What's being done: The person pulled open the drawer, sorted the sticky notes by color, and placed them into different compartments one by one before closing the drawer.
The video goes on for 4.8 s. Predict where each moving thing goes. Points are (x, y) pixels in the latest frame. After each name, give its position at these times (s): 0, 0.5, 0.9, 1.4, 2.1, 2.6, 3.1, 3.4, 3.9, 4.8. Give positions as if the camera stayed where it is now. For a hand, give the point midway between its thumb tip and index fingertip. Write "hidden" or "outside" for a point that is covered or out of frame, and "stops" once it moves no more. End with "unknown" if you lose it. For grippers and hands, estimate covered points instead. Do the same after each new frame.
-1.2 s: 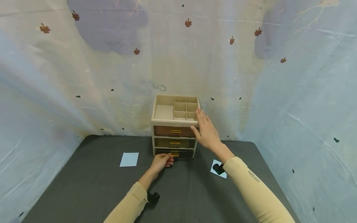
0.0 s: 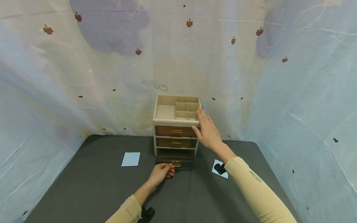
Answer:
translucent dark drawer with gold handle: (176, 161) (176, 165) (176, 169) stops
left hand: (170, 167) (171, 174) (170, 177) (171, 178) (167, 179) (160, 177) (147, 165) (140, 159) (130, 152) (124, 155)

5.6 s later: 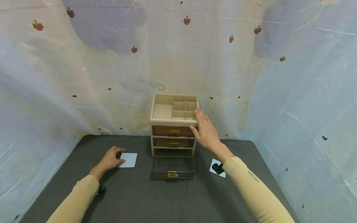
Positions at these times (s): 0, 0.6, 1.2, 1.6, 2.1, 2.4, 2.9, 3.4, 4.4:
light blue sticky note pad: (128, 160) (126, 161) (128, 161) (130, 158) (136, 154) (143, 153) (157, 155) (168, 158) (181, 163)
left hand: (122, 157) (120, 156) (120, 154) (120, 152) (125, 148) (132, 147) (147, 149) (160, 153) (174, 157)

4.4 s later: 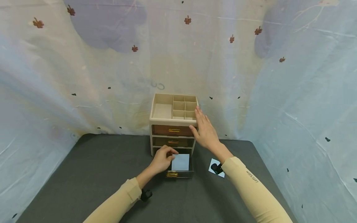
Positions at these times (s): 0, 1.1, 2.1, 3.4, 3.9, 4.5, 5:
left hand: (174, 156) (176, 162) (176, 166) (170, 157) (158, 135) (154, 115) (155, 112)

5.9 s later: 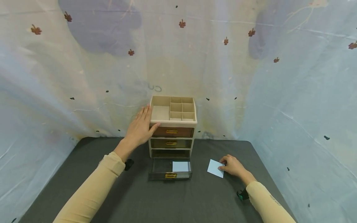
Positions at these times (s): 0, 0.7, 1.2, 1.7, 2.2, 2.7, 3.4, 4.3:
light blue sticky note pad: (216, 168) (216, 169) (216, 168) (216, 168) (215, 167) (211, 160) (197, 156) (178, 156)
right hand: (217, 167) (218, 167) (218, 165) (219, 163) (218, 163) (216, 157) (202, 151) (182, 153)

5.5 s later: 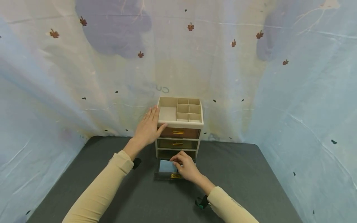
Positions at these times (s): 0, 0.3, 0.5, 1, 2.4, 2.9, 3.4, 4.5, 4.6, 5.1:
right hand: (169, 163) (168, 164) (167, 164) (167, 162) (167, 161) (169, 157) (170, 162) (171, 182) stops

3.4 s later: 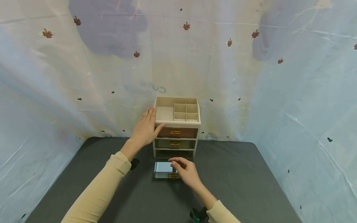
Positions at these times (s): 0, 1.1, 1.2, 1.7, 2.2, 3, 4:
translucent dark drawer with gold handle: (173, 172) (173, 172) (173, 172) (175, 170) (175, 170) (174, 167) (173, 160)
right hand: (168, 162) (169, 182) (169, 182) (170, 180) (170, 179) (169, 174) (170, 166)

